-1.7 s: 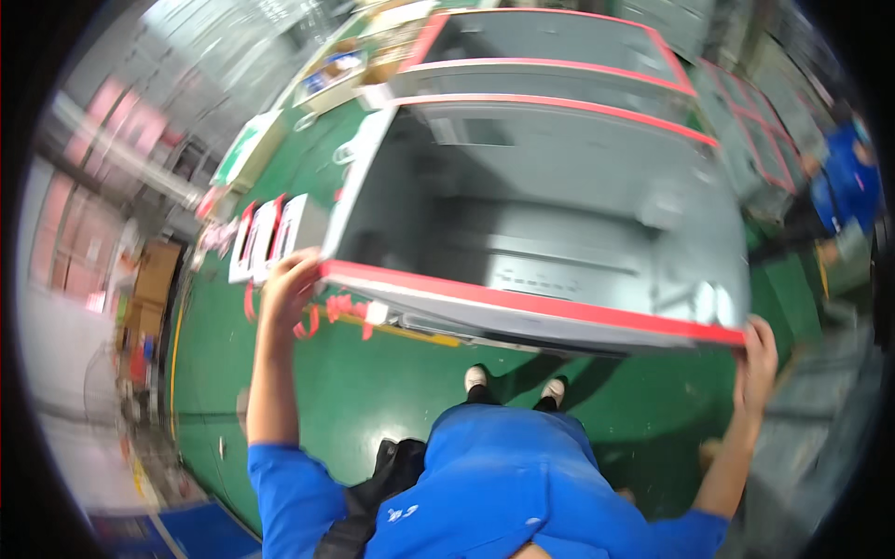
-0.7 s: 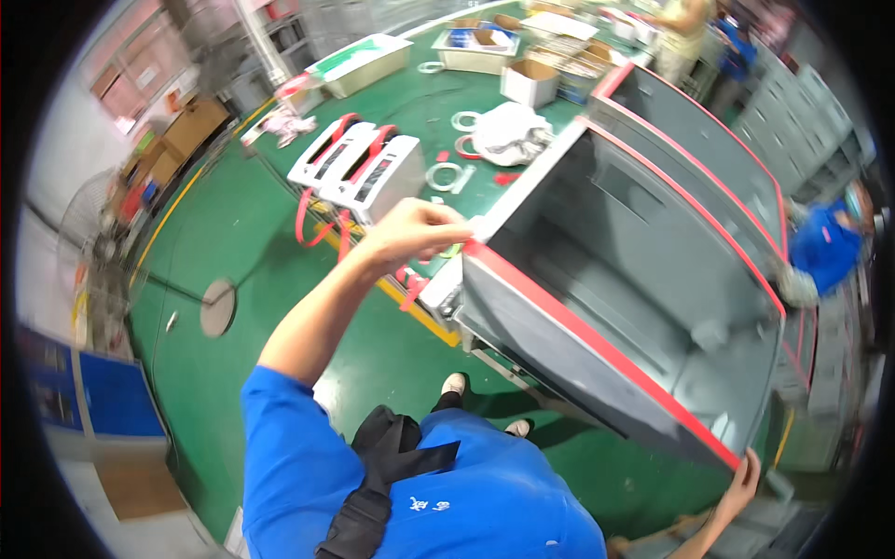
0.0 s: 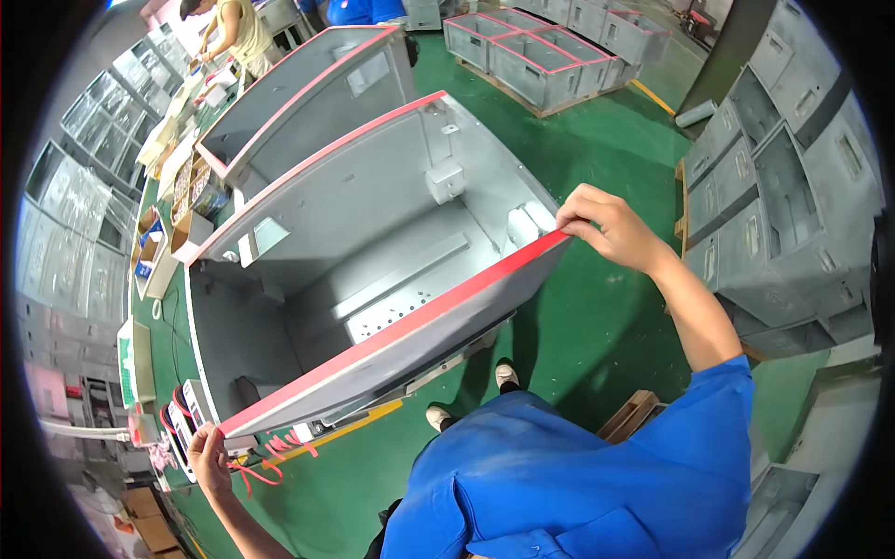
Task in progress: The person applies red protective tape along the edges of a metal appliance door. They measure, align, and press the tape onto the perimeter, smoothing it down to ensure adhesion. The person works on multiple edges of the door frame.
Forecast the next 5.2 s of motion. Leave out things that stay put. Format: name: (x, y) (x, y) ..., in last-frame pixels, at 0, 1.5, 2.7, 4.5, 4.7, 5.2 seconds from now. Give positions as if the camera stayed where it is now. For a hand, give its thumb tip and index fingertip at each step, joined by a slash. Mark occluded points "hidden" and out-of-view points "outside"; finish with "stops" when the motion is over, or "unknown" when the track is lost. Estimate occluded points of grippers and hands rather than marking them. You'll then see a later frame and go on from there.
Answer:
long red tape strip: (403, 328) (415, 313) (412, 330) (361, 357) (386, 350) (357, 360)
right hand: (569, 228)/(566, 224) (559, 231)/(557, 223) (569, 221)/(567, 220) (473, 320)/(455, 290) unknown

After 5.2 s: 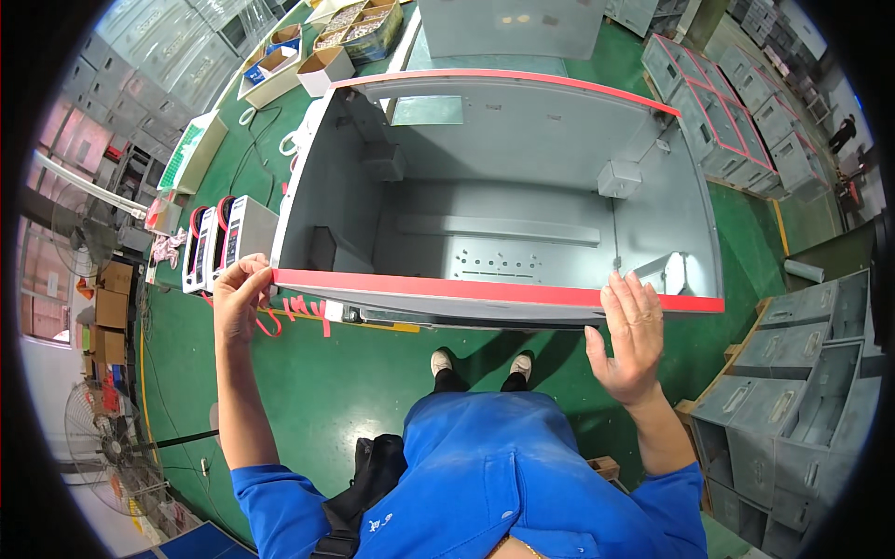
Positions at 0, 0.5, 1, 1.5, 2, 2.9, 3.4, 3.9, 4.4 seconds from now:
long red tape strip: (489, 292) (520, 292) (508, 294) (459, 293) (425, 294) (406, 295) (404, 294) (387, 289) (383, 286)
left hand: (265, 270)/(261, 276) (260, 269)/(257, 273) (263, 269)/(262, 275) (273, 271)/(268, 276) (276, 271)/(273, 272) (284, 268)/(284, 268) (289, 269)/(284, 267) (286, 271)/(273, 256) (279, 261)/(281, 249)
right hand: (597, 326)/(608, 290) (584, 326)/(593, 290) (587, 323)/(595, 289) (595, 323)/(602, 288) (477, 324)/(471, 280) (457, 317)/(440, 276) (458, 316)/(442, 275) (457, 316)/(446, 277) (299, 309)/(293, 280)

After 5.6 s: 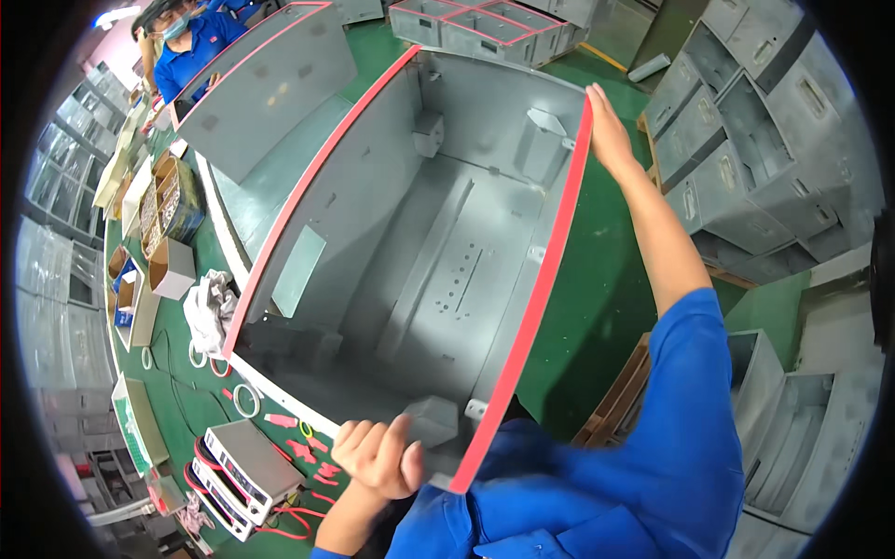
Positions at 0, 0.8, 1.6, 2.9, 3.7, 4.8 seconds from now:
gray metal cabinet housing: (420, 259) (406, 294) (407, 311) (416, 313) stops
long red tape strip: (543, 293) (537, 349) (547, 314) (542, 305) stops
left hand: (411, 441)/(402, 420) (435, 414)/(434, 406) (431, 425)/(432, 418) (471, 473)/(480, 463) (483, 476)/(489, 470) (470, 475)/(477, 463)
right hand: (594, 114)/(593, 88) (481, 496)/(469, 476) (502, 441)/(501, 439) (577, 290)/(551, 260) stops

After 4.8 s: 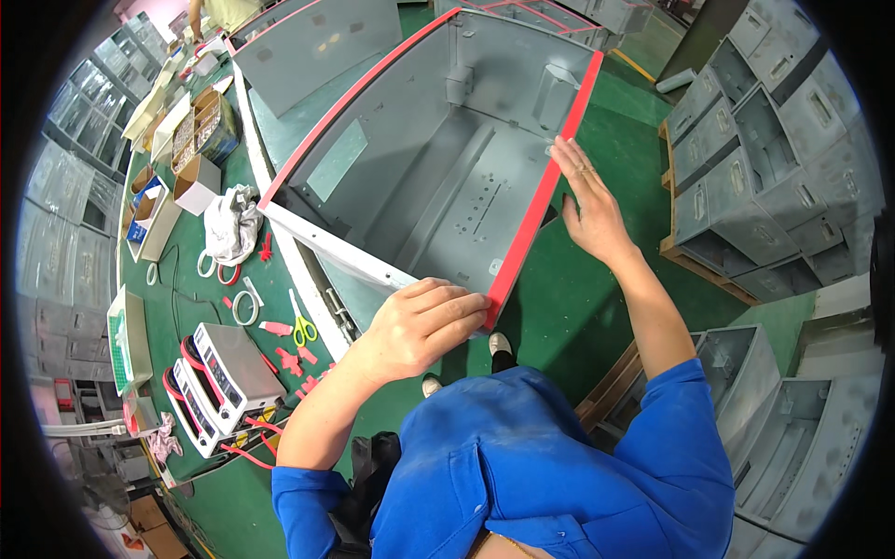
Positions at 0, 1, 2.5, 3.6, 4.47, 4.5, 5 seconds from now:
shorter red tape strip: (266, 426) (266, 426) (266, 426) (266, 426) (265, 433) (271, 429) (311, 450)
left hand: (467, 334)/(477, 311) (464, 336)/(477, 311) (457, 339)/(461, 318) (493, 347)/(485, 340) (286, 421)/(277, 431) (286, 425)/(277, 438) (341, 457)/(342, 458)
right hand: (579, 195)/(556, 150) (579, 195)/(556, 148) (510, 364)/(490, 351) (595, 56)/(592, 51) (473, 395)/(453, 392) (464, 401)/(444, 398) (501, 413)/(500, 400)

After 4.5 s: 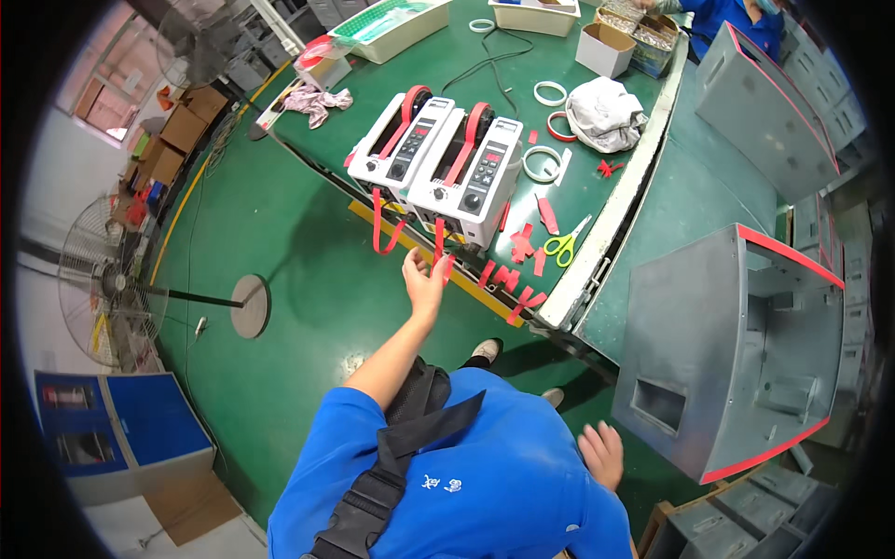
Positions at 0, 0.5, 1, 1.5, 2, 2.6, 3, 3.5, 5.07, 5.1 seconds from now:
shorter red tape strip: (441, 252) (472, 329) (595, 432) (714, 496) (801, 437) (803, 408) (800, 411) (783, 414) (776, 412) (776, 412)
left hand: (441, 258)/(416, 249) (456, 349)/(452, 348) (547, 424)/(548, 415) (632, 410)/(642, 400) (707, 245)/(708, 243) (731, 210)/(731, 204) (737, 204)/(733, 203) (728, 203)/(727, 204) stops
right hand: (585, 456)/(584, 439) (540, 461)/(547, 452) (584, 448)/(597, 440) (677, 521)/(689, 517) (720, 492)/(734, 484) (719, 484)/(721, 484) (721, 479)/(720, 480) (701, 478)/(694, 481) stops

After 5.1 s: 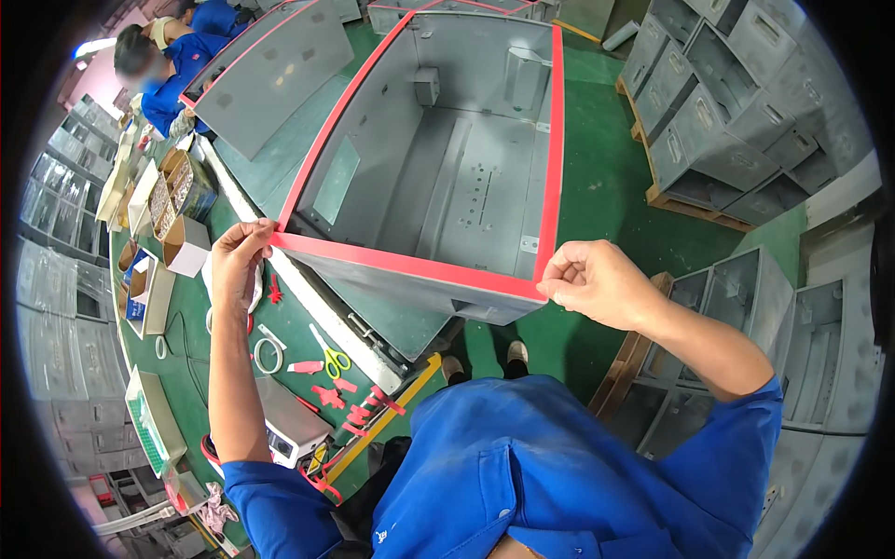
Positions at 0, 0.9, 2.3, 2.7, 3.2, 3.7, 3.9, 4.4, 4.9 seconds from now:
shorter red tape strip: (406, 266) (406, 265) (408, 268) (400, 258) (396, 251) (395, 252) (394, 252) (396, 252) (418, 251)
left hand: (265, 231)/(266, 230) (266, 231)/(265, 234) (264, 236)/(264, 235) (279, 231)/(281, 228) (286, 227)/(284, 231) (285, 230)/(284, 233) (285, 230)/(283, 233) (287, 232)/(285, 233) (278, 229)/(276, 221)
right hand: (544, 287)/(550, 287) (542, 289)/(551, 288) (550, 285)/(556, 264) (555, 285)/(567, 260) (562, 280)/(575, 258) stops

